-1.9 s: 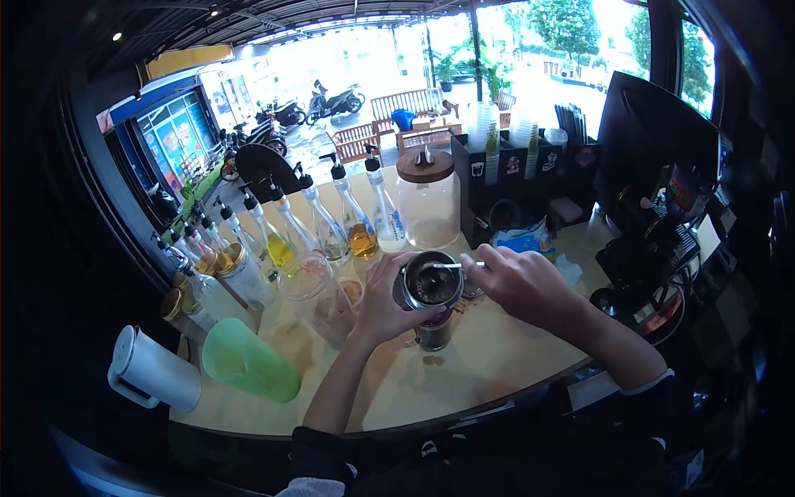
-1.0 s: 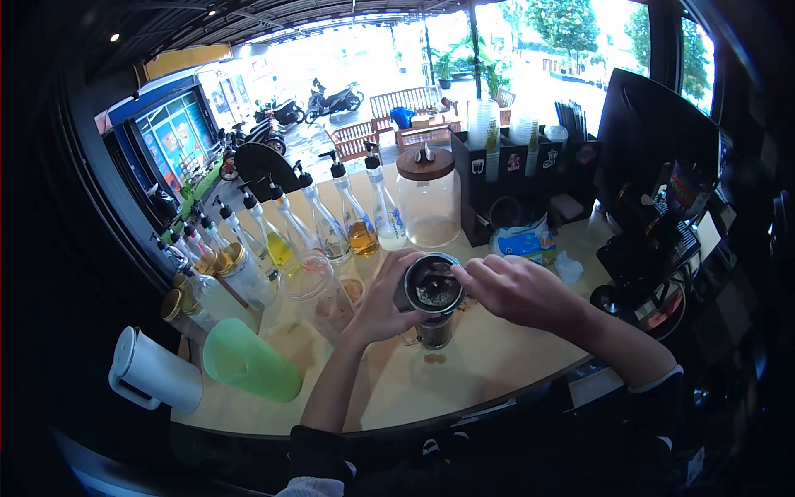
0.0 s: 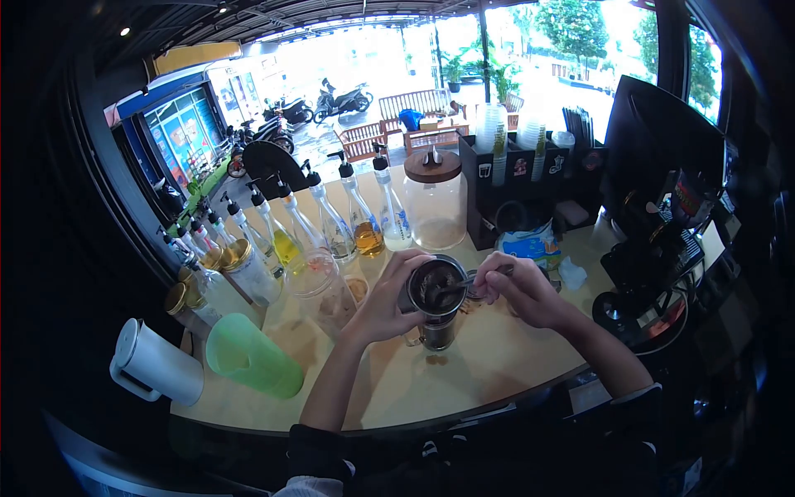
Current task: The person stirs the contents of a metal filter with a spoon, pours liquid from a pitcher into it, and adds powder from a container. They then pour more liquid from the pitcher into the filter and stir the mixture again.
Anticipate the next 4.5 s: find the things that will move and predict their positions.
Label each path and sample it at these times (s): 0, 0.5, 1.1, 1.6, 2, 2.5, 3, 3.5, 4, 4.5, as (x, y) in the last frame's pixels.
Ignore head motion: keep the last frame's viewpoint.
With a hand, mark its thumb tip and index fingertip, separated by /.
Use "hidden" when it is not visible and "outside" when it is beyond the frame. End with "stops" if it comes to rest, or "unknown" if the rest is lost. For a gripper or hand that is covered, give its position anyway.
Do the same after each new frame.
metal spoon: (465, 283) (469, 267) (457, 263) (460, 262) (452, 271) (450, 269) (458, 258) (464, 269) (466, 264) (462, 262)
left hand: (429, 311)/(432, 253) (428, 308)/(448, 257) (424, 307)/(447, 258) (425, 306)/(444, 254) (423, 307)/(444, 252) (424, 309)/(443, 255) (423, 310)/(435, 253) (427, 309)/(434, 255) (423, 309)/(432, 255) (433, 314)/(426, 256)
right hand: (488, 268)/(478, 278) (479, 243)/(471, 257) (457, 240)/(458, 250) (459, 245)/(459, 252) (456, 259)/(454, 263) (453, 258)/(454, 263) (458, 246)/(458, 259) (470, 253)/(466, 260) (470, 242)/(467, 259) (481, 234)/(470, 251)

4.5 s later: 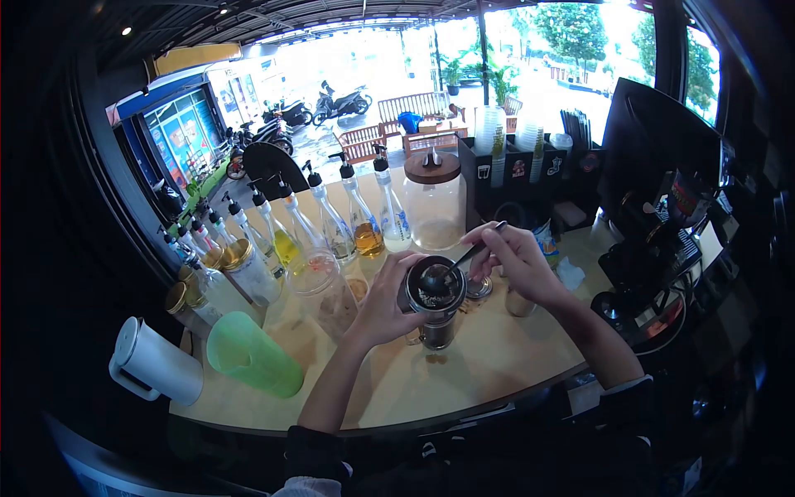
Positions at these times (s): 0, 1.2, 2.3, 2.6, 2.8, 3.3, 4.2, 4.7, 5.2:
metal spoon: (462, 260) (430, 268) (397, 267) (393, 267) (394, 266) (399, 264) (401, 268) (386, 267) (390, 270)
small steel pitcher: (519, 303) (519, 303) (488, 247) (461, 243) (455, 246) (451, 249) (453, 256) (446, 248) (442, 245)
left hand: (433, 312)/(426, 255) (431, 274)/(436, 259) (408, 261)/(403, 256) (404, 262)/(400, 256) (405, 261)/(401, 255) (412, 260)/(407, 253) (413, 262)/(408, 255) (396, 260)/(390, 257) (399, 263)/(394, 257)
right hand: (480, 232)/(469, 249) (502, 259)/(501, 237) (504, 227)/(514, 234) (476, 222)/(494, 224) (467, 225)/(483, 224) (460, 230)/(479, 225) (457, 239)/(476, 231) (451, 231)/(471, 221) (446, 229)/(465, 221)

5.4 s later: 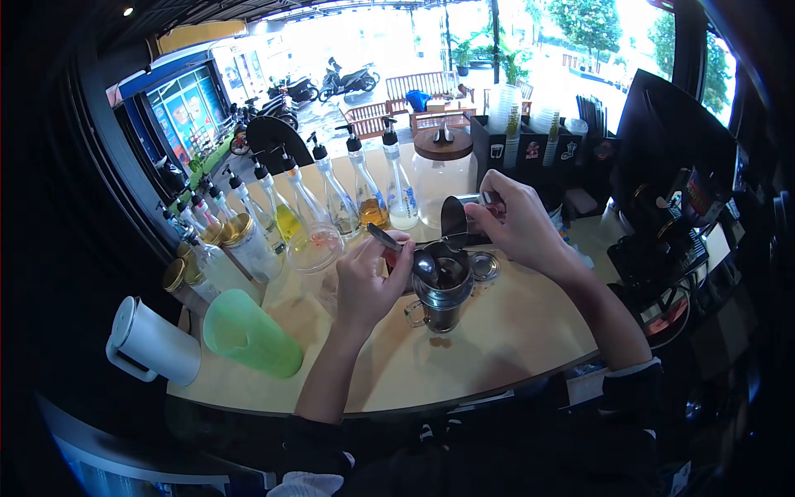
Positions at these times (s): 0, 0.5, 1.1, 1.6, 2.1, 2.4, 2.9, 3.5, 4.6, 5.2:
metal spoon: (399, 248) (396, 246) (398, 248) (399, 246) (402, 247) (399, 245) (404, 245) (402, 246) (463, 260) (461, 254)
small steel pitcher: (468, 221) (475, 226) (467, 224) (489, 224) (480, 231) (478, 231) (531, 255) (529, 281) (522, 296) (522, 296)
left hand: (409, 242)/(404, 236) (407, 240)/(402, 234) (409, 240)/(404, 235) (411, 239)/(406, 234) (414, 241)/(407, 236) (412, 242)/(405, 237) (421, 245)/(413, 238) (425, 248)/(415, 243) (454, 295)/(433, 238) (436, 293)/(438, 233)
right hand: (468, 208)/(489, 199) (480, 211)/(501, 205) (468, 210)/(489, 202) (493, 210)/(514, 205) (483, 219)/(505, 211) (482, 218)/(503, 210) (546, 233)/(555, 241) (551, 268)/(554, 274) (484, 249)/(476, 250) (489, 218)/(477, 228)

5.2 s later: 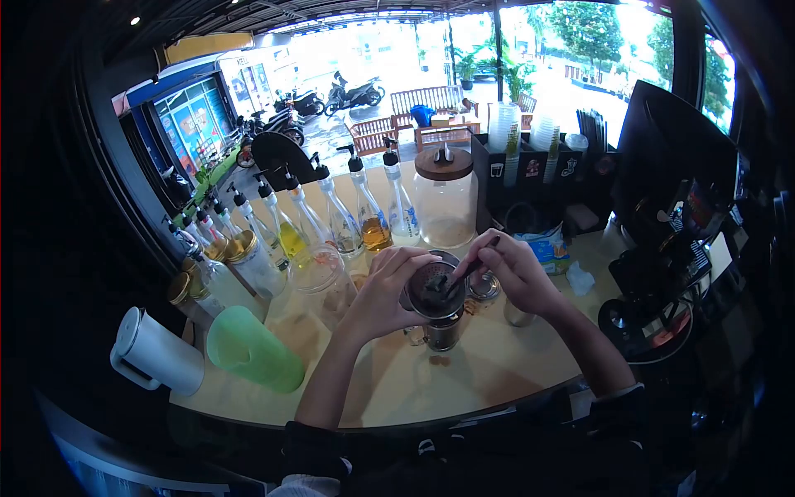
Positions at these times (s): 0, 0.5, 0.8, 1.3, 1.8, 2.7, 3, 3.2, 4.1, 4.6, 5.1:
metal spoon: (456, 277) (448, 278) (455, 298) (462, 297) (453, 285) (508, 267) (516, 301) (498, 315) (496, 329) stops
small steel pitcher: (518, 313) (518, 313) (518, 313) (518, 313) (518, 313) (518, 313) (518, 313) (518, 313) (530, 298) (529, 294) (515, 271)
left hand: (433, 315)/(434, 256) (431, 312)/(432, 256) (432, 315)/(433, 259) (434, 316)/(437, 261) (431, 316)/(441, 259) (434, 307)/(429, 248) (439, 304)/(422, 248) (442, 302)/(417, 250) (438, 303)/(421, 254) (444, 307)/(433, 254) (447, 310)/(443, 255)
right hand: (484, 242)/(472, 252) (476, 246)/(469, 255) (484, 271)/(475, 276) (488, 257)/(480, 266) (471, 254)/(466, 257) (562, 238)/(544, 242) (563, 287)/(549, 287) (532, 307)/(520, 309) (558, 298)/(558, 290) (550, 282)/(550, 289) (532, 244)/(545, 251)

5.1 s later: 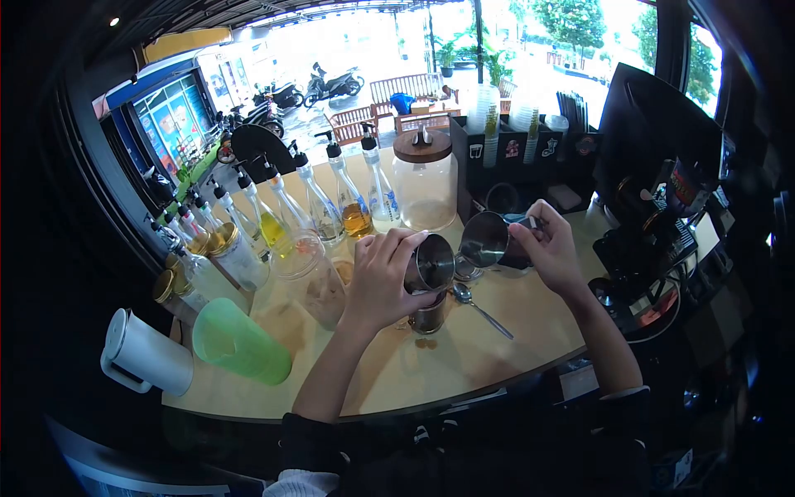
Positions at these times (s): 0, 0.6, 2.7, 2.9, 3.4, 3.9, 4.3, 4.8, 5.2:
round metal coffee filter: (427, 263) (428, 266) hidden hidden (420, 265) (421, 268) (418, 264) (413, 253) (413, 258)
small steel pitcher: (494, 241) (477, 240) (465, 235) (465, 235) (453, 235) (448, 231) (458, 229) (451, 242) (467, 235)
right hand: (513, 220)/(527, 227) (484, 219)/(503, 223) (464, 222)/(487, 216) (463, 223)/(487, 216) (450, 219)/(474, 210) (443, 215)/(466, 204) (457, 218)/(477, 208) (448, 225)/(472, 217) (471, 220)/(492, 218)

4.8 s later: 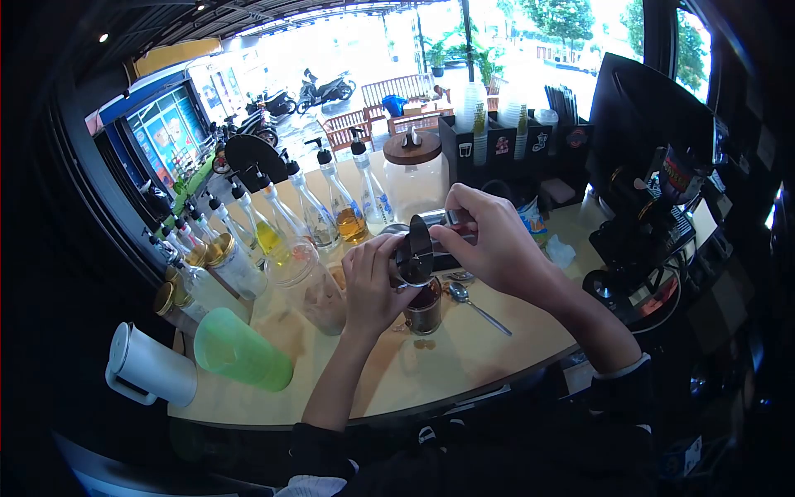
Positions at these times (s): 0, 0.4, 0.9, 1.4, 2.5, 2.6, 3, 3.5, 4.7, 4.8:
round metal coffee filter: (405, 255) (406, 260) (399, 251) (403, 266) (412, 275) (414, 285) stops
small steel pitcher: (437, 242) (454, 235) (508, 258) (516, 271) (509, 272) (505, 282) stops
clear plastic powder container: (311, 286) (311, 286) (311, 286) (311, 286) (311, 286) (311, 286) (311, 286) (317, 289) (342, 296) (341, 295)
left hand: (421, 279)/(399, 233) (421, 280)/(391, 231) (418, 272)/(381, 224) (421, 282)/(380, 238) (427, 296)/(387, 244) (425, 295)/(380, 243) (313, 298)/(249, 289) (344, 316)/(307, 292) (355, 324)/(311, 288) (355, 323)/(311, 288)
right hand: (435, 226)/(458, 216) (459, 220)/(480, 216) (521, 234)/(534, 241) (537, 254)/(543, 262) (533, 262)/(534, 267) (537, 263)/(538, 264) (483, 241)/(490, 229) (300, 274)/(305, 271) (354, 292)/(349, 292) (351, 294)/(352, 289)

